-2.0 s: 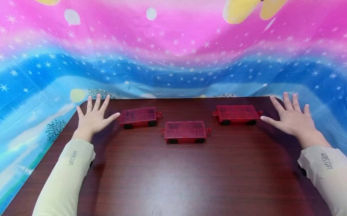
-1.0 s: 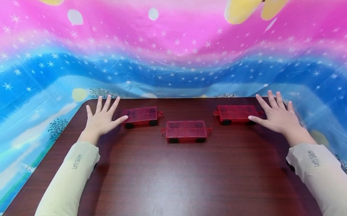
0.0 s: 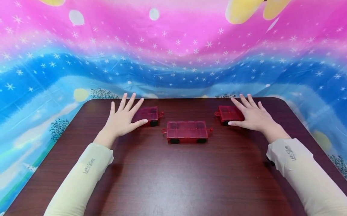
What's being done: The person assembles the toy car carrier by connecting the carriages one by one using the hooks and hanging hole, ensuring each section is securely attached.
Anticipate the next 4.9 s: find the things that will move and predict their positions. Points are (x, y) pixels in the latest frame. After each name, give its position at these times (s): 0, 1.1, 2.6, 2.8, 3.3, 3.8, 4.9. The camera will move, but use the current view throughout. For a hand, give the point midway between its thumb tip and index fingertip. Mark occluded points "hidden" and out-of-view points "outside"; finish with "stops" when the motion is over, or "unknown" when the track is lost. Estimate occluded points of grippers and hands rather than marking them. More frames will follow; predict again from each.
translucent red toy carriage: (237, 115) (237, 115) (241, 115) (242, 116) (243, 119) (243, 123) (237, 129)
left hand: (146, 109) (177, 127) (181, 132) unknown
right hand: (233, 110) (228, 116) (230, 117) (231, 119) (232, 122) (231, 126) (225, 132)

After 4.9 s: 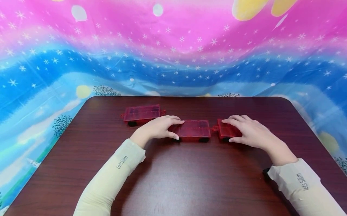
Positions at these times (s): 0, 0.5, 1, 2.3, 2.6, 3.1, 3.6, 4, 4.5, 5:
left hand: (183, 131) (183, 131) (183, 130) (166, 126) (154, 118) (151, 113) (150, 114) (150, 114) (151, 115) (151, 118)
right hand: (228, 132) (228, 133) (228, 132) (217, 126) (203, 124) (186, 126) (183, 131) stops

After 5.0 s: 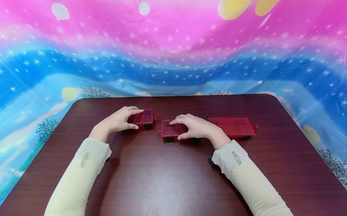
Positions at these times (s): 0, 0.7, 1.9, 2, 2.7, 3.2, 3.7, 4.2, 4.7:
translucent red toy carriage: (135, 119) (132, 124) (132, 131) stops
left hand: (142, 119) (138, 125) (139, 132) (140, 132) (141, 133) (141, 133) (141, 133) (140, 132) (131, 133)
right hand: (176, 132) (177, 131) (177, 130) (177, 130) (177, 131) (178, 132) (177, 132) (180, 131) (193, 130)

